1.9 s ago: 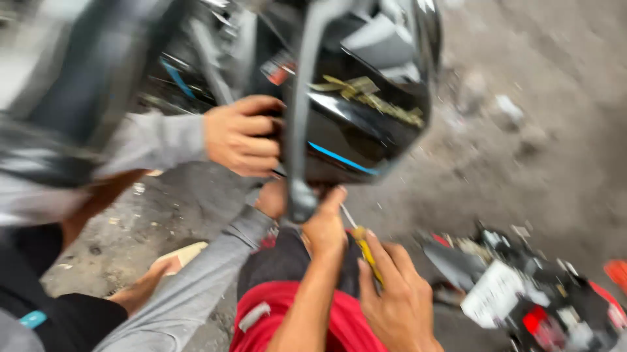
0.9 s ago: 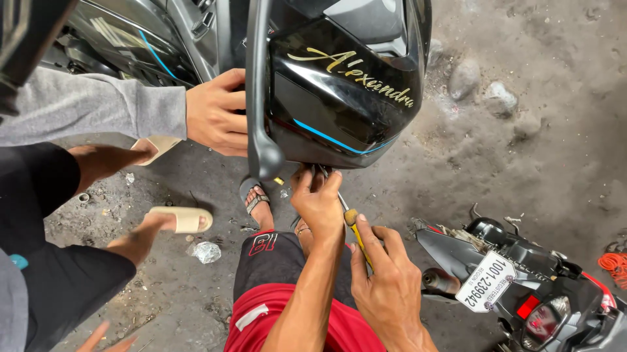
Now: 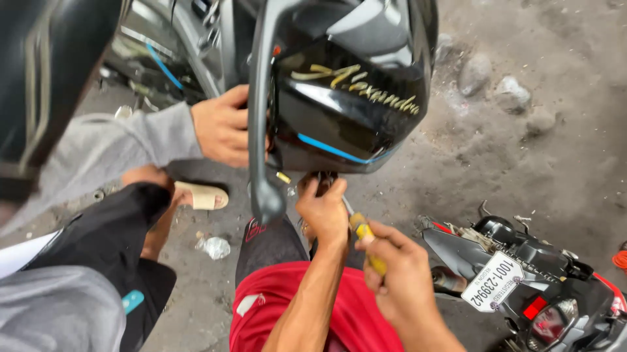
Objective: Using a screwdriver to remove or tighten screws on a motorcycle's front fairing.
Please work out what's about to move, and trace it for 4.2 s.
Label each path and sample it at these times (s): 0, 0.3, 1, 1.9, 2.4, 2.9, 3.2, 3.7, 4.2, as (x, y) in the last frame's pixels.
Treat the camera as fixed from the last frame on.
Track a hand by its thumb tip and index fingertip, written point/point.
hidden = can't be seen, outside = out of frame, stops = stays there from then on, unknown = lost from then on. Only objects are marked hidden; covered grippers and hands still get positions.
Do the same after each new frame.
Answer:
left hand: (338, 182)/(331, 188) (336, 179)/(331, 187) (337, 178)/(323, 171) (345, 180)/(332, 187) (342, 178)/(332, 185) (340, 182)/(331, 191) (337, 180)/(330, 176) stops
right hand: (366, 241)/(363, 225) (358, 251)/(363, 220) (351, 256)/(367, 216) (365, 254)/(363, 222) (365, 254)/(359, 220) (365, 240)/(364, 217) (354, 241)/(353, 222) (359, 240)/(355, 212) (374, 228)/(358, 208)

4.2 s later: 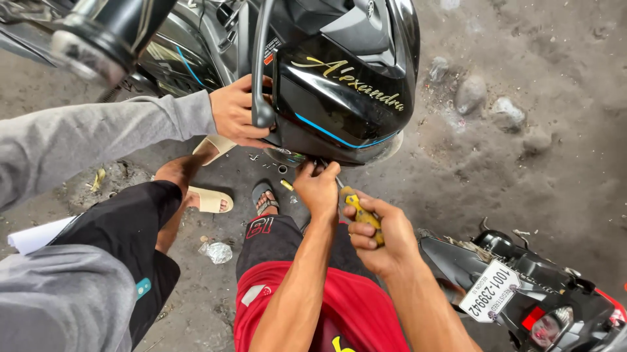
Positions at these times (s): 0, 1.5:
yellow-handled screwdriver: (351, 198) (388, 277)
right hand: (360, 201)/(349, 189) (390, 286)/(384, 274)

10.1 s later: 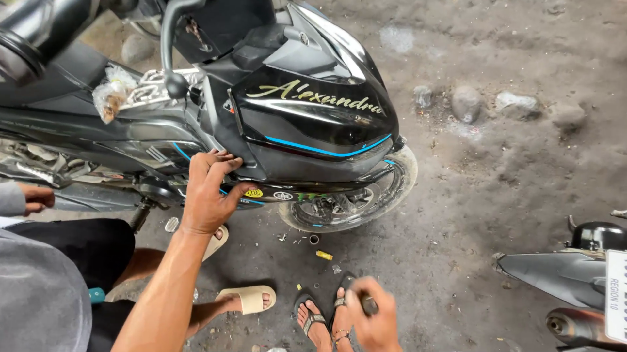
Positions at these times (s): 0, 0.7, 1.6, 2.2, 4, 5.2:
yellow-handled screwdriver: (366, 303) (327, 224) (348, 198) (345, 195) outside (320, 314)
left hand: (256, 184)/(238, 161) (262, 186)/(238, 161) (254, 187)/(237, 162) (258, 195)/(238, 161) (295, 255)/(293, 257) (295, 263)/(296, 259)
right hand: (349, 297)/(352, 286) (319, 208)/(316, 199) (327, 193)/(333, 196) (317, 190)/(336, 192) (338, 303)/(345, 302) (330, 332)/(329, 313)

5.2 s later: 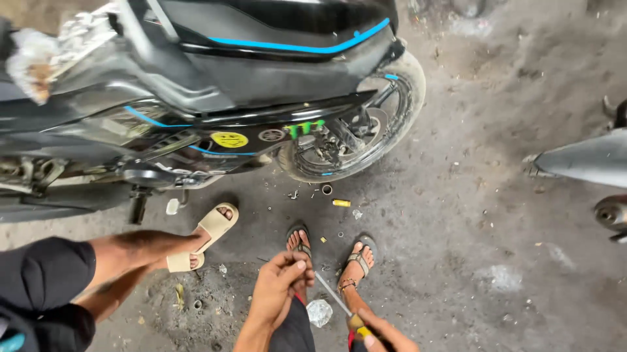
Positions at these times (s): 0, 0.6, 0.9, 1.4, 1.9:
yellow-handled screwdriver: (353, 319) outside outside (296, 323) (314, 320)
small screw: hidden hidden (284, 281) (246, 229) (238, 218)
left hand: (305, 269)/(305, 264) (299, 292)/(299, 299) (281, 269)/(288, 278) (244, 234)/(262, 236) (235, 220)/(243, 236)
right hand: (371, 338)/(363, 314) outside outside/(361, 351) outside/(306, 312) outside/(322, 314)

